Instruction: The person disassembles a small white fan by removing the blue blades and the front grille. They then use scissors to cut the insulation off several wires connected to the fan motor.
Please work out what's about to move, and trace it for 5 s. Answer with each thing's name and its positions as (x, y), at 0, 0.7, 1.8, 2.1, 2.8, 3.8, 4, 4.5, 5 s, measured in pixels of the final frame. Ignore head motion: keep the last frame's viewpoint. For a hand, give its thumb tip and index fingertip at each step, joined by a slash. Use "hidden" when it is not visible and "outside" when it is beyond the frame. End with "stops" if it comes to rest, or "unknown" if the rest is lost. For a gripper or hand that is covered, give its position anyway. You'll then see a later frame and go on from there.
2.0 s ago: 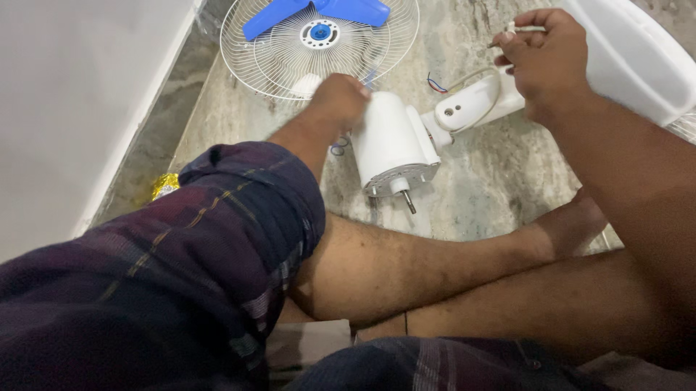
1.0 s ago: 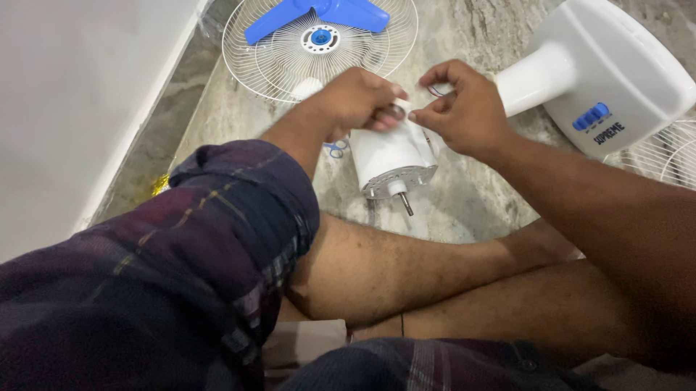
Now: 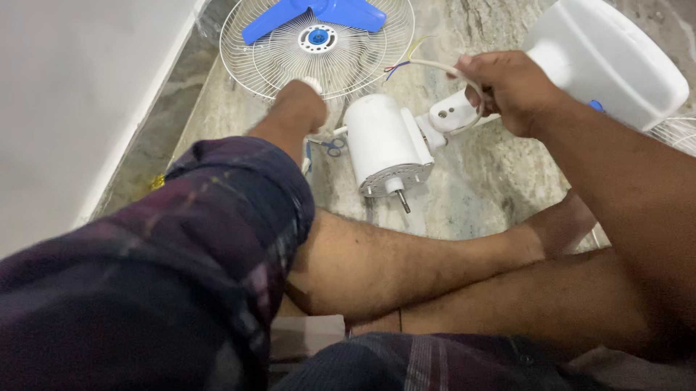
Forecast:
small blue-handled scissors: (329, 146) hidden hidden hidden (446, 145) (428, 129) (426, 128) (443, 123) (435, 123)
white fan cable with colored wires: (455, 72) (493, 73) (528, 70) (526, 66) (458, 154) (427, 160) (424, 160) (409, 159) (416, 157)
right hand: (463, 70)/(453, 80) (483, 39)/(485, 47) (526, 50)/(518, 59) (520, 42)/(513, 56) (458, 146)/(466, 143) (443, 124)/(428, 145) (443, 126)/(426, 146) (464, 121)/(445, 130) (447, 124)/(433, 128)

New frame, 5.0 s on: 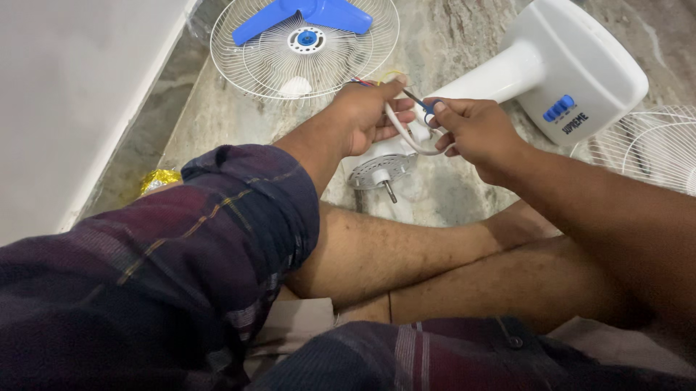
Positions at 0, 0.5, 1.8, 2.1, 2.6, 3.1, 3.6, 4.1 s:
small blue-handled scissors: (425, 106) (415, 111) (451, 89) (454, 83) (422, 133) (425, 99) stops
white fan cable with colored wires: (405, 135) (401, 136) (403, 149) (392, 151) (382, 146) (389, 150) stops
left hand: (401, 81)/(401, 93) (412, 88)/(403, 94) (426, 85)/(426, 110) (418, 79)/(415, 106) (404, 76)/(393, 96) (414, 74)/(407, 95) (412, 68)/(407, 86) (411, 65)/(405, 84)
right hand: (437, 108)/(423, 112) (435, 109)/(420, 109) (440, 87)/(439, 92) (448, 86)/(439, 90) (409, 153)/(429, 152) (410, 115)/(417, 124) (414, 101)/(412, 120) (413, 104)/(411, 123)

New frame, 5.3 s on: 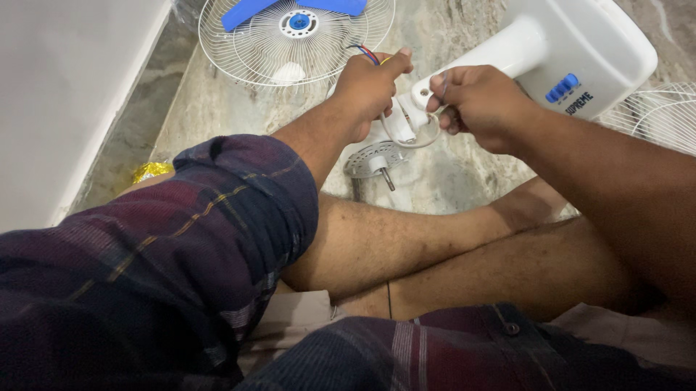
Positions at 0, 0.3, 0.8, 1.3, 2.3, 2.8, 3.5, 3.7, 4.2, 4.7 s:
small blue-handled scissors: (444, 83) (442, 76) (434, 84) (434, 86) (454, 70) (444, 83) (440, 91) (443, 86) (440, 81) (439, 78)
left hand: (409, 53)/(410, 75) (405, 55)/(410, 69) (413, 62)/(417, 71) (413, 64)/(415, 72) (398, 52)/(400, 72) (420, 66)/(416, 89) (422, 69)/(420, 75) (420, 69)/(424, 75) stops
right hand: (432, 82)/(428, 98) (436, 75)/(428, 101) (427, 82)/(419, 107) (424, 89)/(423, 111) (448, 62)/(436, 92) (433, 87)/(434, 101) (430, 100)/(430, 112) (435, 88)/(428, 105) (436, 84)/(428, 104) (436, 81)/(427, 100)

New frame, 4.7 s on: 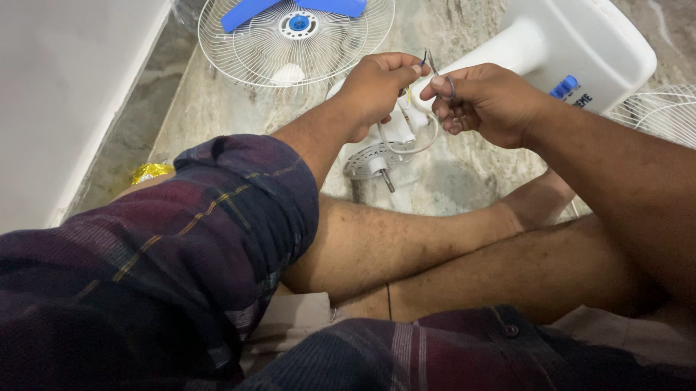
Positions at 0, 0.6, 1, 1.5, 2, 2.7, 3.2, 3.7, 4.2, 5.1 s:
small blue-handled scissors: (438, 78) (447, 77) (440, 82) (439, 81) (448, 73) (455, 71) (474, 54) (489, 51) (461, 78) (459, 66)
white fan cable with colored wires: (389, 146) (388, 143) (388, 141) (387, 141) (386, 140) (394, 136) (403, 134) (442, 124) (424, 118) (433, 120)
left hand: (416, 71)/(427, 75) (416, 54)/(422, 76) (421, 68)/(418, 83) (421, 70)/(414, 84) (417, 67)/(414, 82) (396, 53)/(418, 60) (429, 68)/(437, 74) (442, 84)/(447, 96) (433, 69)/(432, 75) (438, 62)/(435, 80)
right hand: (435, 81)/(426, 100) (436, 84)/(437, 97) (429, 101)/(440, 107) (426, 101)/(438, 106) (434, 88)/(438, 95) (443, 77)/(435, 89) (451, 64)/(457, 65) (468, 58)/(477, 54) (444, 91)/(442, 89) (444, 69)/(444, 88)

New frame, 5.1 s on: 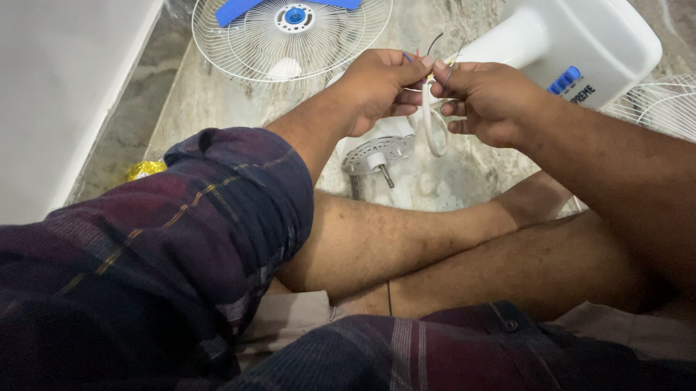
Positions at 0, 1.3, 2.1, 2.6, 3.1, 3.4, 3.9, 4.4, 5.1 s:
small blue-handled scissors: (452, 63) (458, 57) (449, 64) (453, 60) (454, 63) (438, 77) (428, 83) stops
white fan cable with colored wires: (427, 117) (410, 118) (399, 125) (408, 99) (408, 111) (403, 105) (403, 111) (404, 109) (398, 125)
left hand: (431, 60)/(429, 77) (430, 65)/(423, 76) (419, 52)/(418, 79) (380, 48)/(412, 64) (424, 56)/(424, 72) (415, 42)/(413, 61) (411, 45)/(408, 65) (415, 49)/(413, 58) (408, 66)/(396, 68)
right hand: (438, 66)/(438, 86) (441, 60)/(439, 77) (432, 62)/(433, 82) (436, 62)/(436, 79) (438, 63)/(435, 78) (426, 69)/(425, 93) (412, 89)/(420, 111) (424, 80)/(419, 99) (415, 98)/(426, 106)

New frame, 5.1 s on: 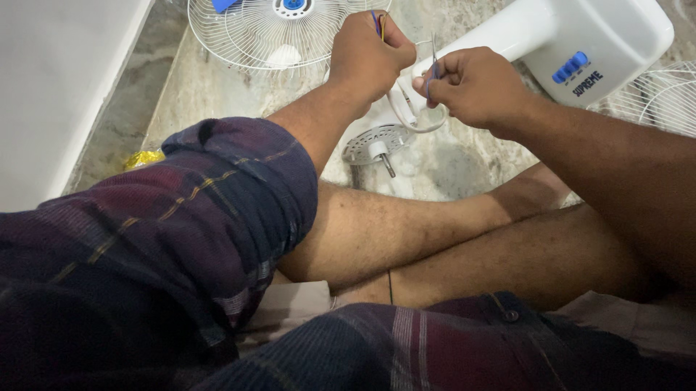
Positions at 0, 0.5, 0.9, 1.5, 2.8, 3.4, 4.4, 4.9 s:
small blue-handled scissors: (435, 68) (432, 71) (436, 68) (428, 81) (430, 72) (431, 70) (436, 75) (436, 74)
left hand: (409, 53)/(397, 55) (412, 54)/(398, 56) (414, 58)/(399, 62) (414, 53)/(397, 32) (423, 41)/(417, 59) (426, 47)/(421, 51) (424, 53)/(419, 50) (423, 52)/(420, 49)
right hand: (417, 87)/(428, 95) (415, 96)/(434, 98) (417, 92)/(434, 96) (413, 86)/(422, 110) (410, 80)/(424, 106) (412, 80)/(429, 106) (418, 86)/(441, 108) (417, 88)/(439, 108)

